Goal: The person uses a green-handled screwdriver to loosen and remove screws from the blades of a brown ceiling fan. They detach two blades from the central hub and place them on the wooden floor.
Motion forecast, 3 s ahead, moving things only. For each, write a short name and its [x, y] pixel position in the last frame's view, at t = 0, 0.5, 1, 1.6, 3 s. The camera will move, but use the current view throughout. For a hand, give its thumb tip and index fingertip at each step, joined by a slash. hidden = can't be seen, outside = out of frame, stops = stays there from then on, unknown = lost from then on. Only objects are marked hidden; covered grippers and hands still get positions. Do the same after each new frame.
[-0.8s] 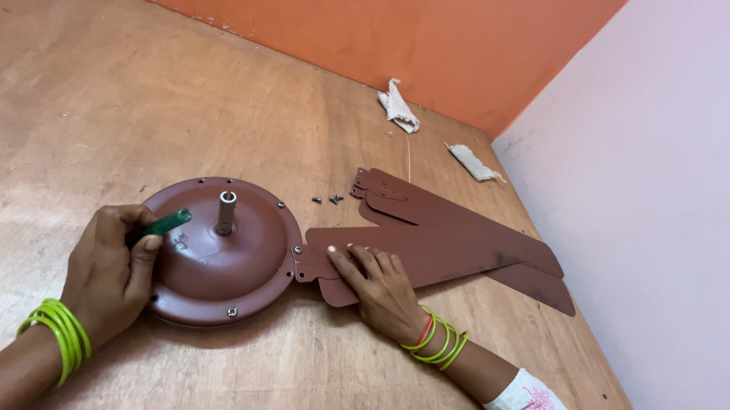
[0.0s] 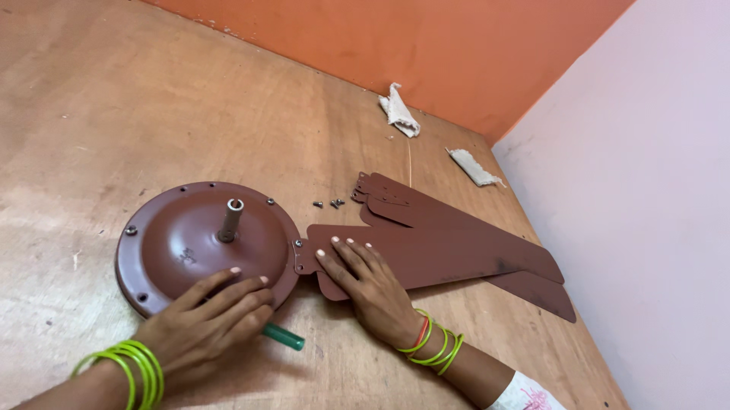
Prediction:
green-handled screwdriver: [277, 334] [288, 315] [290, 311] [322, 191] [318, 190]
left hand: [241, 329]/[269, 298] [259, 317]/[279, 285] [257, 312]/[279, 280] [322, 200]/[322, 190] [321, 205]/[323, 189]
right hand: [349, 283]/[322, 251] [350, 271]/[322, 239] [350, 275]/[323, 240] [349, 273]/[324, 237] [340, 248]/[344, 204]

